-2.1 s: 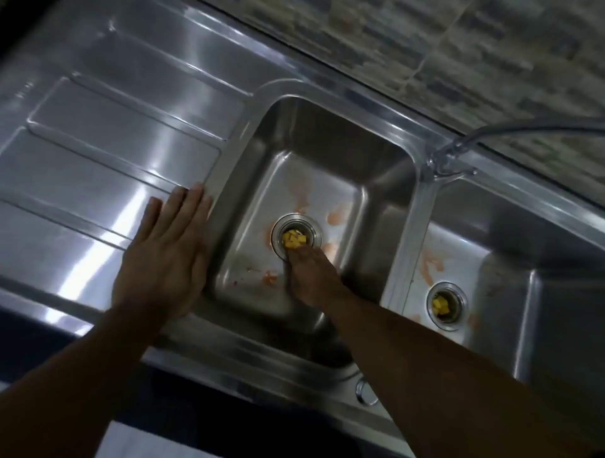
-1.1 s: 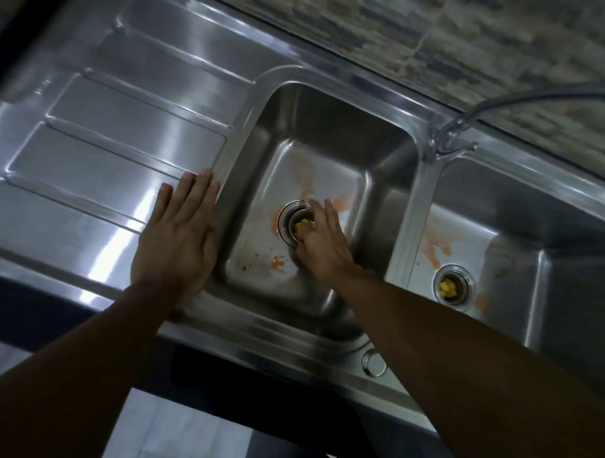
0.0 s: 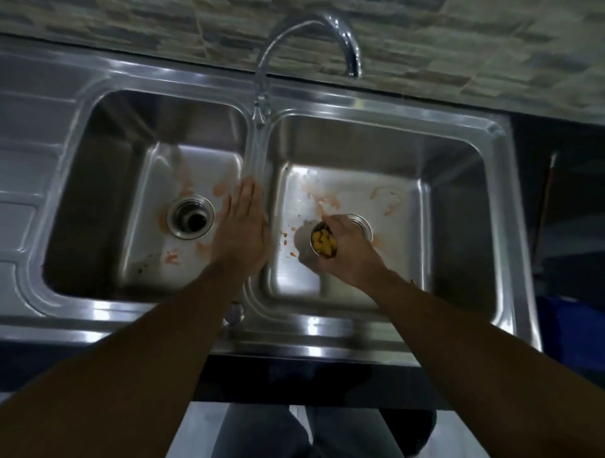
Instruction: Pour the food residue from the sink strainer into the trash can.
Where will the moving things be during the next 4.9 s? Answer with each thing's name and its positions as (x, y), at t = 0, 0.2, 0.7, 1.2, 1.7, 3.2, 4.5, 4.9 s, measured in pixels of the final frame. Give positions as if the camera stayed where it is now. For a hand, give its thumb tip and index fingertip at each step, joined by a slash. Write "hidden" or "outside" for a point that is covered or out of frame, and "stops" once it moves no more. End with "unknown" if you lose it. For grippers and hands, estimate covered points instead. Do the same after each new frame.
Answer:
round metal sink strainer basket: (324, 241) (320, 254) (312, 258) stops
round metal sink strainer basket: (347, 235) (347, 235) (347, 235) (347, 235) (349, 235) (374, 263) stops
left hand: (262, 212)/(254, 179) (268, 198)/(261, 166) (264, 204)/(259, 167) (265, 202)/(261, 166) (264, 201)/(260, 168) (268, 201)/(261, 168) (377, 327)/(372, 292) (445, 337)/(438, 308)
right hand: (309, 258)/(325, 217) (310, 270)/(317, 230) (310, 276)/(311, 236) (346, 248)/(345, 232) (346, 256)/(344, 244) (360, 278)/(372, 251) (483, 287)/(492, 256) (564, 338)/(587, 310)

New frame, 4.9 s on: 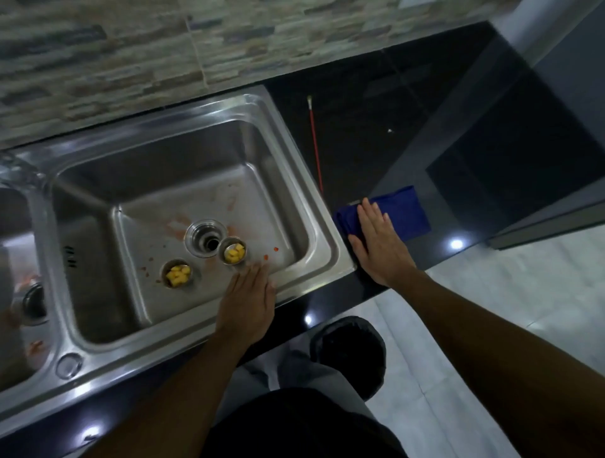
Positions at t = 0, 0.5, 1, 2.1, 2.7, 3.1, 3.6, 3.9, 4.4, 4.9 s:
round metal sink strainer basket: (178, 274) (178, 274) (178, 274) (178, 274) (180, 273) (168, 274) (267, 276) (378, 320) (383, 348) (364, 350)
thin red paintbrush: (316, 145) (316, 145) (307, 140) (213, 280) (217, 277) (217, 275) (371, 318) (461, 376) (456, 422) (402, 401)
left hand: (269, 282)/(264, 263) (281, 274)/(277, 262) (281, 275)/(276, 263) (163, 292)/(154, 278) (185, 292)/(177, 261) (176, 290)/(163, 259) (281, 304)/(263, 260) (386, 353)/(384, 308) (383, 369)/(387, 334) (362, 367)/(369, 338)
right hand: (353, 234)/(363, 205) (324, 186)/(328, 168) (309, 154)/(316, 146) (201, 274)/(199, 268) (217, 287)/(211, 267) (216, 280)/(210, 260) (357, 295)/(354, 288) (460, 358)/(459, 337) (438, 396)/(437, 386) (390, 379)/(387, 375)

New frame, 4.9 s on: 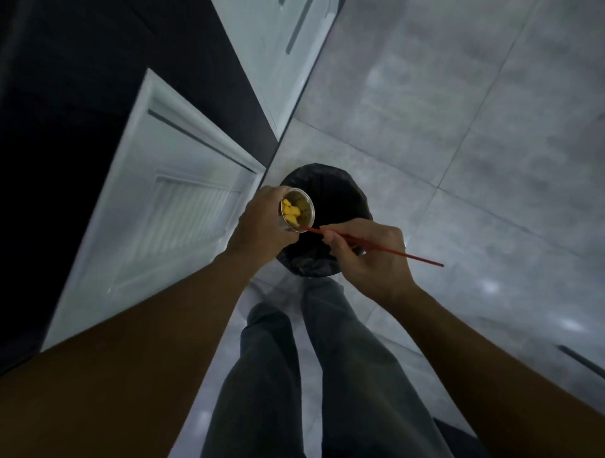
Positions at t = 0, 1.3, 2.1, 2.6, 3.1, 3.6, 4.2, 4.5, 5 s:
round metal sink strainer basket: (296, 210) (298, 219) (303, 224) (307, 226) (305, 228) (306, 228) (316, 227) (311, 230) (308, 233)
thin red paintbrush: (369, 245) (364, 239) (357, 243) (366, 254) (366, 256) (372, 252) (367, 252) (365, 247) (387, 249)
left hand: (303, 234)/(289, 190) (297, 240)/(295, 201) (303, 244)/(303, 209) (308, 248)/(307, 216) (303, 250)/(302, 223) (304, 250)/(303, 218) (313, 249)/(314, 215) (310, 250)/(309, 221) (308, 257)/(305, 218)
right hand: (332, 229)/(326, 225) (338, 229)/(335, 222) (326, 233)/(322, 224) (334, 243)/(330, 235) (337, 242)/(333, 235) (344, 241)/(342, 233) (340, 239)/(334, 233) (344, 233)/(340, 228) (366, 236)/(352, 235)

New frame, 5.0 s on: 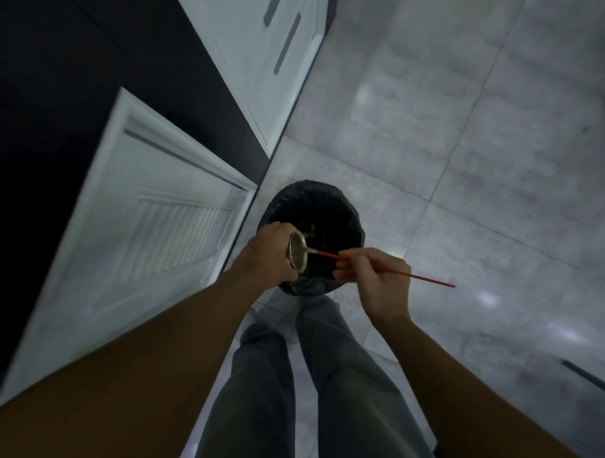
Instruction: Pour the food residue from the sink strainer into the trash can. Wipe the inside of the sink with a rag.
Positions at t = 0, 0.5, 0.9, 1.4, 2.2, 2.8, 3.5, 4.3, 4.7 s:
round metal sink strainer basket: (297, 252) (147, 260) hidden outside outside outside outside outside hidden
round metal sink strainer basket: hidden outside outside outside outside outside outside outside (257, 221)
thin red paintbrush: (378, 267) (426, 268) hidden outside outside outside outside (273, 264) (414, 257)
left hand: (298, 276)/(296, 236) (185, 328)/(126, 190) unknown
right hand: (357, 254)/(342, 253) (378, 229)/(320, 220) unknown

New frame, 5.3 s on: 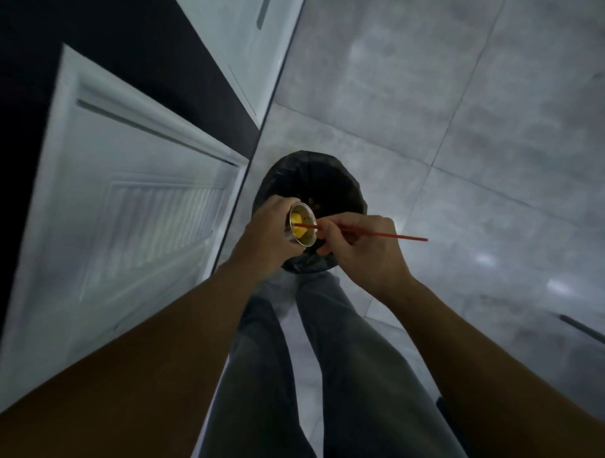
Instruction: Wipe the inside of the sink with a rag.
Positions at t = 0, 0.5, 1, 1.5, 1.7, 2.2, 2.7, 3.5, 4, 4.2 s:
thin red paintbrush: (359, 231) (364, 231) (374, 242) (372, 242) (373, 242) (370, 237) (364, 235) (370, 233) (366, 239) (371, 241)
left hand: (308, 246)/(298, 200) (310, 235)/(299, 192) (301, 236)/(292, 194) (298, 240)/(293, 198) (303, 240)/(297, 197) (300, 235)/(294, 193) (307, 234)/(302, 191) (308, 236)/(305, 194) (315, 241)/(304, 198) (314, 239)/(302, 198)
right hand: (326, 220)/(319, 220) (329, 214)/(322, 212) (345, 224)/(339, 217) (346, 229)/(341, 224) (339, 229)/(332, 224) (345, 226)/(340, 218) (337, 223)/(332, 217) (345, 224)/(339, 217) (336, 227)/(332, 216) (345, 228)/(341, 219)

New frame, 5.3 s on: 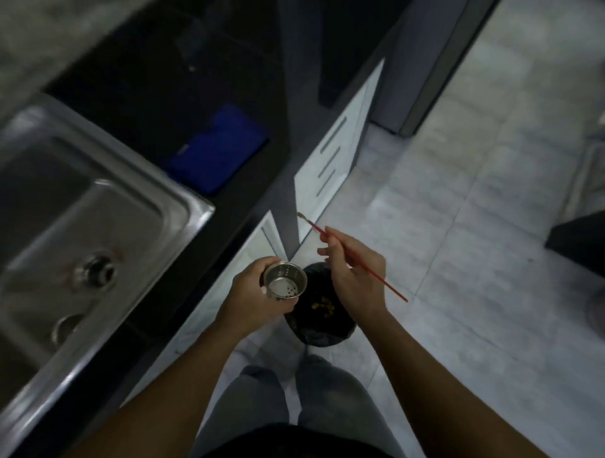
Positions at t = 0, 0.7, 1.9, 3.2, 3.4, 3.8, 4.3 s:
round metal sink strainer basket: (285, 281) (46, 281) (123, 272) stops
thin red paintbrush: (353, 257) (94, 250) (111, 252) (132, 123) (125, 123) stops
left hand: (298, 303)/(284, 263) (61, 299)/(29, 268) (125, 285)/(91, 267) (144, 255)/(143, 245) (146, 260)/(146, 252) (138, 250)/(142, 242) (223, 191)/(206, 171)
right hand: (336, 239)/(329, 229) (83, 243)/(75, 243) (114, 253)/(108, 243) (158, 130)/(114, 106) (153, 134)/(110, 107) (188, 130)/(154, 100) (232, 178)/(214, 136)

